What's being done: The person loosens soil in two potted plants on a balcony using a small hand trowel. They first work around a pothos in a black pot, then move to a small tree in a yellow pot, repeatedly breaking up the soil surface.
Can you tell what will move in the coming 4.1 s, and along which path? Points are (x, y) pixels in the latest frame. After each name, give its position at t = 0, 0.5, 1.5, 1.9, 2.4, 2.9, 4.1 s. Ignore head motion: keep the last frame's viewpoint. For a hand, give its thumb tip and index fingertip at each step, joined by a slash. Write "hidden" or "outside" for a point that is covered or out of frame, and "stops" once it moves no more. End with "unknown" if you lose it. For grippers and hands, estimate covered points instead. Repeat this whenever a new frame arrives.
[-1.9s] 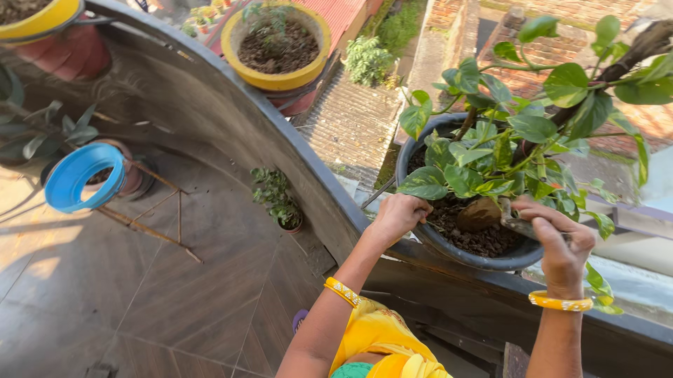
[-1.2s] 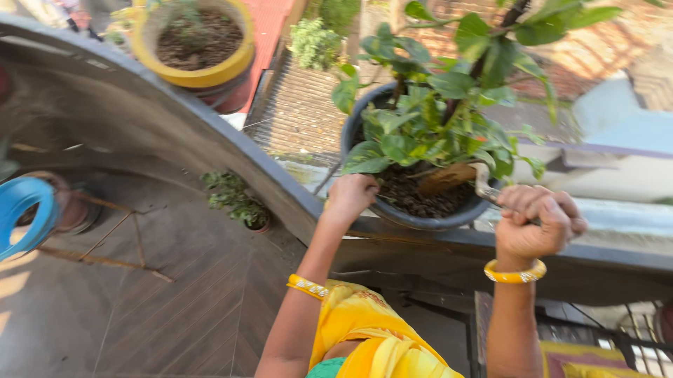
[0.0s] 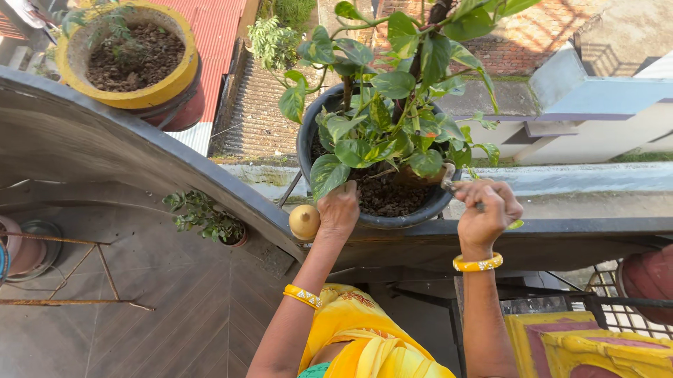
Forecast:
metal hand trowel: (446, 175) (433, 180) (450, 183) (443, 186) (417, 192) (427, 190) (459, 183)
left hand: (353, 191)/(351, 193) (348, 195)/(337, 167) (338, 201)/(346, 176) (341, 201)/(351, 181) (340, 200)/(349, 179) (341, 200)/(350, 180) (340, 201)/(352, 188)
right hand: (490, 190)/(480, 197) (453, 197)/(449, 214) (468, 218)/(459, 228) (475, 221)/(467, 230) (441, 245)/(443, 251) (457, 252)/(454, 258) (476, 250)/(479, 254)

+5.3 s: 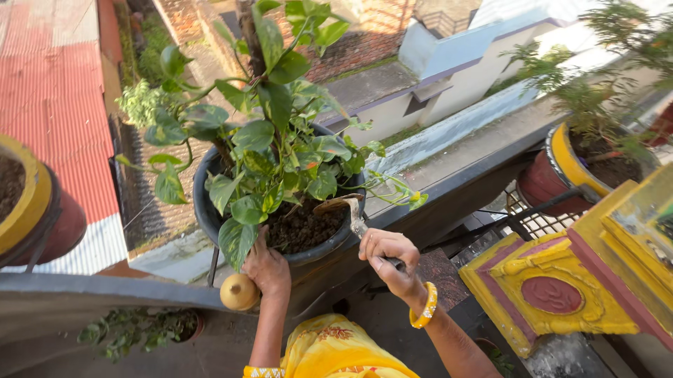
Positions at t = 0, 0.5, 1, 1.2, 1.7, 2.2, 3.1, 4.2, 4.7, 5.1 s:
metal hand trowel: (354, 212) (309, 233) (327, 214) (353, 199) (372, 196) (369, 194) (372, 198) (376, 194) (335, 225) (298, 243)
left hand: (265, 250)/(263, 225) (269, 257)/(261, 232) (279, 253)/(259, 229) (299, 247)/(284, 223) (326, 228)/(308, 204) (328, 229)/(308, 200) (327, 228)/(309, 199) (299, 222)/(289, 204) (281, 252)/(268, 235) (260, 262)/(246, 245)
right hand: (374, 261)/(382, 262) (305, 283)/(311, 287) (328, 252)/(333, 257) (358, 239)/(364, 244) (380, 235)/(385, 238) (384, 228)/(390, 234) (396, 237)/(400, 242) (409, 223)/(408, 230) (391, 273)/(394, 270) (348, 285)/(352, 281)

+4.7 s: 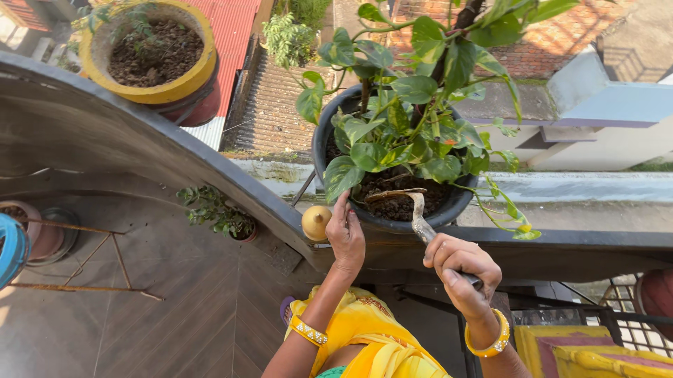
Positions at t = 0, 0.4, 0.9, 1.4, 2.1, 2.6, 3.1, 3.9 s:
metal hand trowel: (417, 207) (376, 204) (359, 199) (330, 204) (363, 232) (360, 252) (381, 271) (402, 256)
left hand: (350, 212)/(347, 191) (330, 209)/(327, 188) (323, 196)/(309, 163) (314, 217)/(311, 175) (332, 254)/(344, 248) (357, 270)/(365, 280) (379, 293)/(384, 298) (349, 225)/(354, 211)
right hand: (447, 278)/(450, 279) (400, 266)/(406, 264) (368, 260)/(373, 264) (315, 253)/(320, 260) (331, 281)/(332, 288) (318, 320)/(321, 306) (389, 271)/(388, 278) (407, 263)/(404, 269)

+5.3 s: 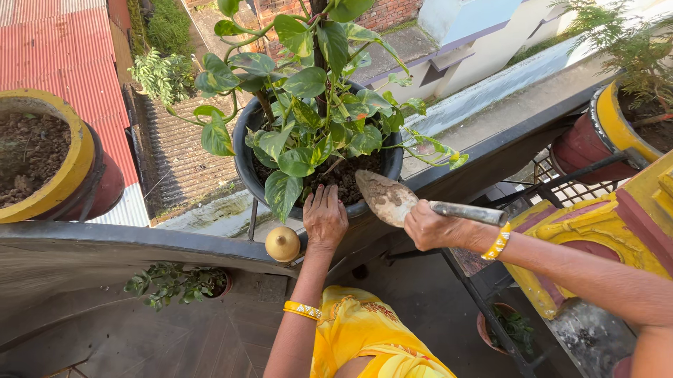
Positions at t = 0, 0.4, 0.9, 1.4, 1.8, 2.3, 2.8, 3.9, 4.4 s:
metal hand trowel: (410, 208) (439, 227) (420, 177) (392, 175) (403, 175) (402, 206) (409, 196) (375, 228) (339, 229)
left hand: (336, 200)/(333, 185) (336, 200)/(333, 186) (337, 200)/(333, 185) (337, 201)/(334, 186) (338, 202)/(335, 186) (334, 203)/(331, 188) (332, 204)/(330, 190) (339, 263)/(323, 231) (349, 288)/(339, 256)
right hand: (423, 221)/(428, 220) (454, 246)/(456, 241) (420, 178)/(435, 178) (394, 175)/(406, 183) (403, 179)/(420, 180) (416, 220)/(418, 217) (406, 199)/(423, 204) (387, 238)/(383, 244) (349, 241)/(342, 246)

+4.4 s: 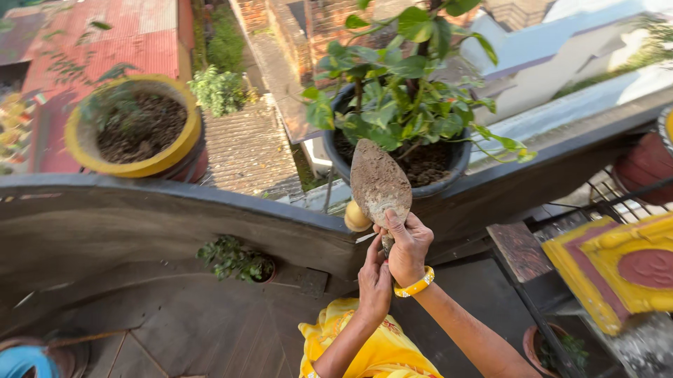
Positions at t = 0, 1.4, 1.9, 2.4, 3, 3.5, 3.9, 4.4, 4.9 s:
metal hand trowel: (384, 202) (337, 207) (334, 206) (289, 228) (196, 264) (154, 236) (143, 198) (147, 181) (187, 158)
left hand: (385, 262)/(379, 232) (372, 228)/(356, 211) (369, 225)/(353, 207) (318, 249)/(303, 227) (230, 281)/(214, 264) (186, 264)/(143, 257) (168, 253)/(130, 234) (137, 260)/(139, 241) (157, 219)/(136, 192)
right hand: (391, 212)/(384, 217) (373, 204)/(369, 195) (372, 199)/(363, 195) (393, 154)/(384, 155) (334, 184)/(330, 178) (166, 257)/(169, 264) (157, 218)/(158, 224) (147, 192)/(147, 200) (187, 161)/(186, 165)

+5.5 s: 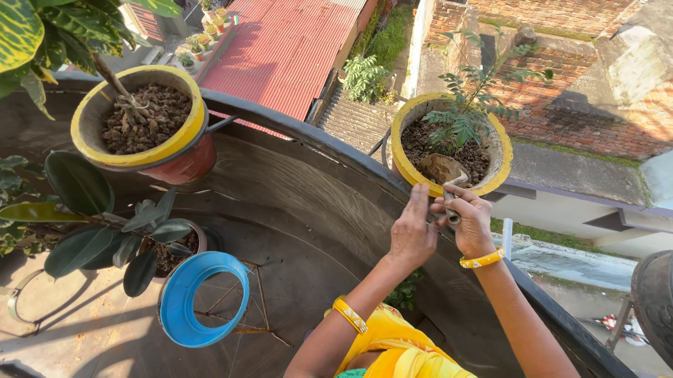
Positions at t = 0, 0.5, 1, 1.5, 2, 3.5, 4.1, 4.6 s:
metal hand trowel: (452, 182) (440, 168) (432, 158) (455, 164) (469, 151) (480, 158) (472, 165) (476, 167)
left hand: (433, 221)/(422, 183) (426, 198)/(439, 184) (423, 191)/(419, 171) (409, 201)/(396, 173) (383, 220)/(376, 192) (386, 195)/(395, 161) stops
right hand: (450, 198)/(445, 185) (441, 182)/(428, 176) (419, 190)/(418, 168) (447, 162)/(447, 165) (459, 162)/(462, 166) (501, 183)/(493, 186) (486, 196)/(478, 199) (505, 189)/(498, 195)

